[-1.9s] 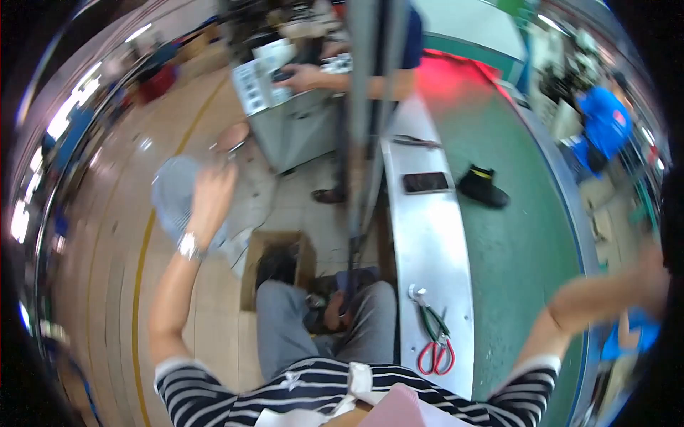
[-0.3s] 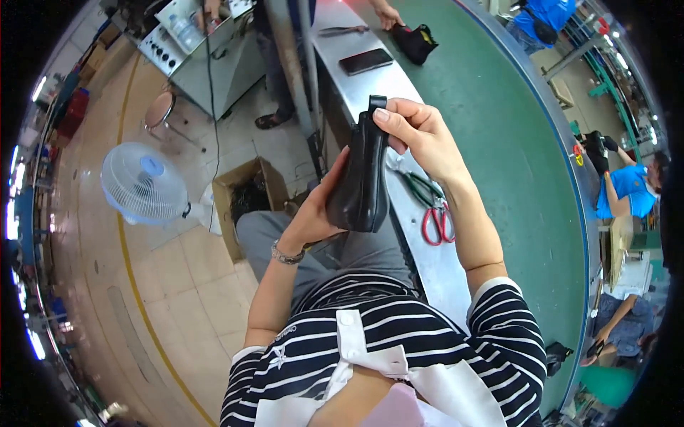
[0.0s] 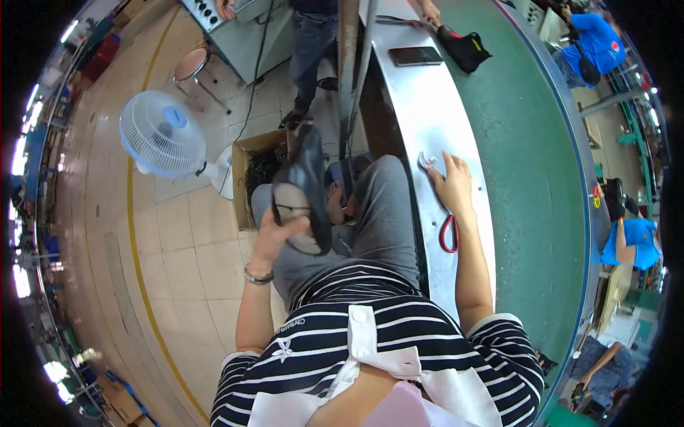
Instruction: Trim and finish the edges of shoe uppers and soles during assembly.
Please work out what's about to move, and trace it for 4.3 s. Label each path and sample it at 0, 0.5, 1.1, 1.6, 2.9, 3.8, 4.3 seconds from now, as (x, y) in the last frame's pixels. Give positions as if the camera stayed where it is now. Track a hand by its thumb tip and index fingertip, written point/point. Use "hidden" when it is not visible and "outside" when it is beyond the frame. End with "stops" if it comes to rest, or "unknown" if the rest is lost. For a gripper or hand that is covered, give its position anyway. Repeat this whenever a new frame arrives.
black ankle boot on last: (302, 192) (308, 221) (329, 220) stops
green-handled lasting pliers: (434, 171) (433, 170) (336, 191) (333, 185) (332, 190) (303, 161) (312, 170)
thin black strip: hidden (296, 190) (305, 190) (315, 190) stops
left hand: (305, 223)/(297, 195) (306, 202)/(308, 197) (314, 187)/(298, 169) (309, 170)/(315, 160) (307, 173)/(311, 160) stops
right hand: (434, 170)/(444, 150) (434, 175)/(431, 174) (338, 197)/(335, 179) (334, 190)/(333, 177) (339, 204)/(333, 176) (329, 177)/(306, 140) (333, 186)/(314, 153)

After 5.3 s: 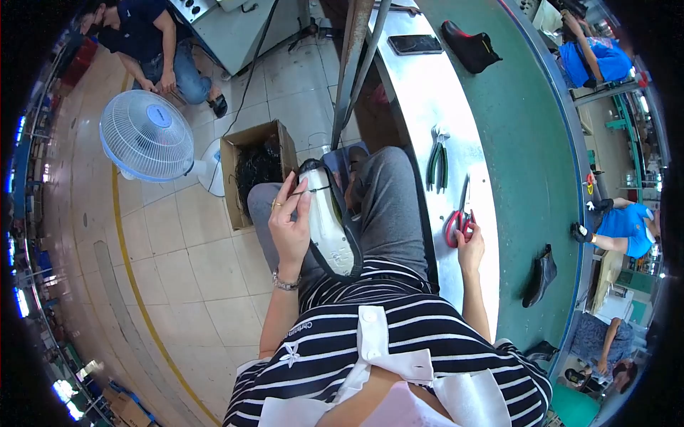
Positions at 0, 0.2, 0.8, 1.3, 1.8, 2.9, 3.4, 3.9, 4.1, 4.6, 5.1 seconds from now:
black ankle boot on last: (329, 221) (331, 218) (327, 221) (332, 218) (332, 218) (366, 155) (363, 158) (358, 154) (354, 165) (363, 167) (360, 165)
green-handled lasting pliers: (437, 158) (437, 158) (437, 158) (437, 158) (437, 158) (431, 175) (408, 168) (406, 161) (410, 162) (398, 171) (396, 147)
red-handled scissors: (463, 217) (451, 222) (350, 244) (446, 214) (466, 218) stops
thin black strip: (317, 189) (319, 187) (314, 189) (297, 193) (199, 169) hidden hidden hidden hidden hidden hidden
left hand: (310, 195)/(304, 181) (308, 189)/(307, 186) (304, 193)/(303, 192) (287, 188)/(288, 183) (210, 175)/(203, 170) (374, 130)/(364, 131) (375, 129)/(367, 130) (381, 177)/(357, 126) (373, 177)/(358, 128) (373, 188)/(370, 149) (374, 183)/(371, 152)
right hand: (460, 231)/(472, 224) (450, 232)/(450, 224) (363, 234)/(363, 267) (441, 216)/(448, 213) (454, 191)/(467, 180) (430, 181)/(426, 159) (406, 162)/(393, 152) (407, 173)/(393, 142) (399, 169)/(386, 143) (404, 190)/(404, 157) (403, 165)/(399, 133)

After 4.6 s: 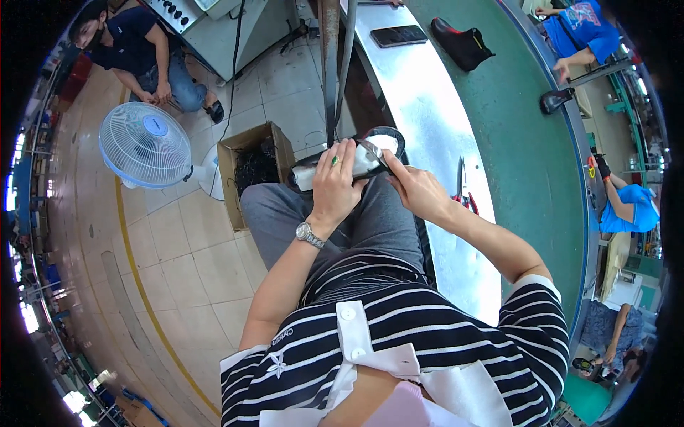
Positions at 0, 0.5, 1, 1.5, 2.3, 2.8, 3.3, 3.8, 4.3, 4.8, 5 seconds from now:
green-handled lasting pliers: (383, 161) (379, 138) (388, 121) (375, 127) (372, 145) (361, 135) (349, 150) (338, 141) (329, 146) (334, 142) (343, 123)
left hand: (360, 181)/(352, 142) (361, 176)/(354, 145) (362, 176)/(355, 145) (361, 175)/(353, 146) (362, 173)/(353, 145) (336, 171)/(332, 145) (339, 175)/(334, 153) (317, 174)/(310, 149) (327, 186)/(300, 147) (330, 174)/(290, 135) (332, 180)/(318, 143)
right hand: (390, 180)/(388, 147) (386, 155)/(380, 124) (388, 146)/(393, 115) (382, 154)/(376, 115) (381, 163)/(371, 125) (375, 161)/(363, 119) (367, 169)/(354, 132) (355, 168)/(347, 124) (348, 174)/(331, 133) (348, 167)/(337, 132) (357, 139)/(345, 111)

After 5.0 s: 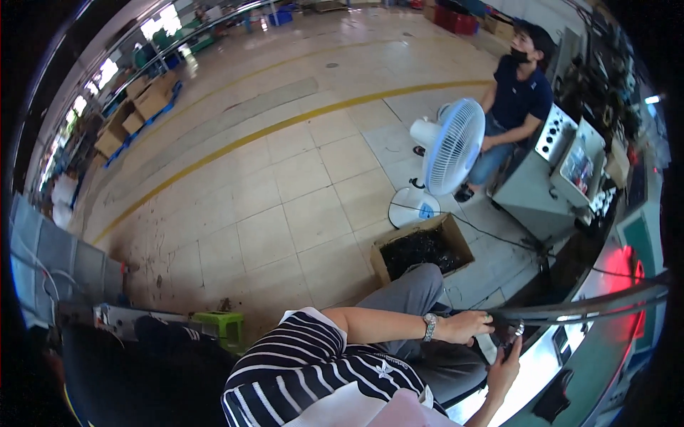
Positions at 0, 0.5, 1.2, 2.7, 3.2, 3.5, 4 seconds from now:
black ankle boot on last: (492, 342) (448, 336) (433, 350) stops
green-handled lasting pliers: (512, 339) (469, 369) (452, 340) (476, 324) (472, 325) (468, 326) (462, 327)
left hand: (467, 342)/(496, 326) (451, 348)/(452, 313) (433, 338)/(441, 325) (460, 334)/(466, 320) (450, 340)/(457, 320) (445, 343)/(454, 322) (441, 336)/(447, 328)
right hand: (501, 352)/(519, 337) (461, 375)/(477, 355) (446, 370)/(455, 340) (469, 348)/(480, 321) (461, 350)/(475, 320) (457, 353)/(470, 322) (453, 355)/(467, 323)

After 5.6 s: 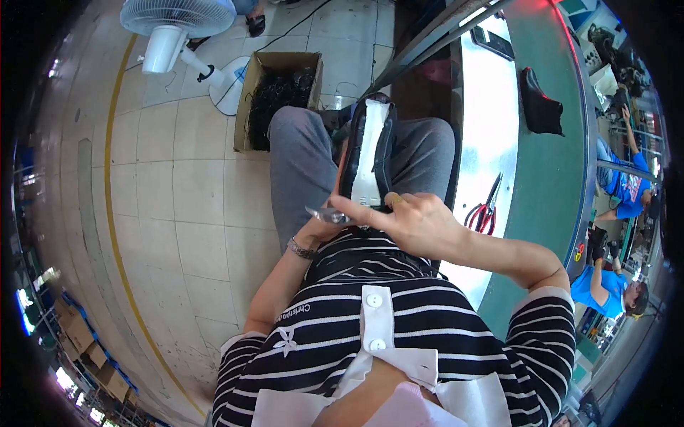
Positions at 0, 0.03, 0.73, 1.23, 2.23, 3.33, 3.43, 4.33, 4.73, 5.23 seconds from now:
black ankle boot on last: (367, 160) (367, 159) (359, 149) (419, 143) (532, 225) (532, 225) (532, 225) hidden hidden hidden
black ankle boot on last: (540, 105) (540, 105) (540, 105) (540, 105) (536, 109) (416, 160) (390, 152) (363, 164) (369, 169) (372, 166)
green-handled lasting pliers: (344, 216) (344, 205) (477, 165) (515, 189) (515, 189) (515, 189) (515, 189) (419, 148) (406, 141) (402, 144)
left hand: (364, 223)/(351, 173) (364, 222)/(349, 172) (392, 206)/(375, 129) (456, 221)/(459, 165) (413, 192)/(415, 162) (409, 223)/(411, 139) (386, 219)/(380, 134) (372, 142)/(350, 112) (370, 109)/(372, 98) (371, 112)/(377, 98)
right hand: (384, 213)/(343, 195) (381, 213)/(341, 195) (474, 184)/(483, 163) (449, 224)/(456, 192) (541, 135)/(549, 133) (485, 118)/(472, 115) (471, 131)/(477, 125) (428, 162)/(422, 133) (405, 144)/(402, 126) (402, 160)/(405, 128)

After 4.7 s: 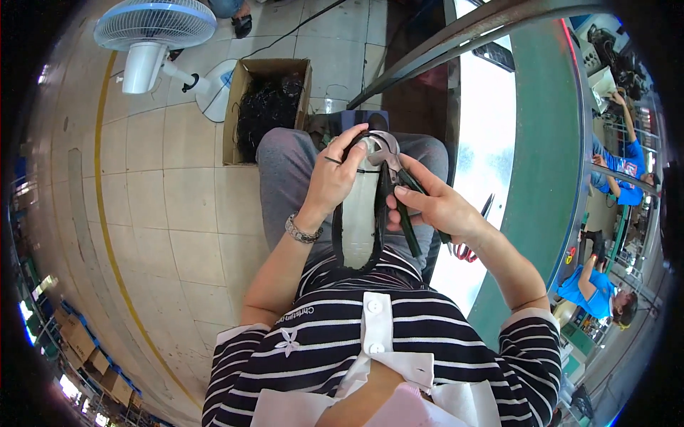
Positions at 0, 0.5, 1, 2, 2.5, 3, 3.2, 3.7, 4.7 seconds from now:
green-handled lasting pliers: (399, 184) (394, 184) (407, 129) (456, 163) (470, 195) (470, 195) (470, 195) (470, 195) (467, 177)
red-handled scissors: (471, 237) (471, 237) (471, 237) (471, 237) (472, 232) (446, 256) (406, 257) (424, 246) (478, 242)
left hand: (361, 145)/(364, 129) (363, 148)/(369, 131) (363, 145)/(364, 127) (368, 137)/(370, 127) (350, 144)/(339, 112) (356, 168)/(352, 159) (353, 167)/(348, 160) (357, 168)/(354, 164) (362, 191)/(365, 153)
right hand: (398, 188)/(395, 161) (394, 202)/(398, 164) (404, 175)/(409, 125) (436, 187)/(457, 153) (469, 227)/(484, 224) (447, 268)/(427, 240) (423, 265)/(385, 261) (410, 245)/(410, 254) (460, 181)/(478, 178)

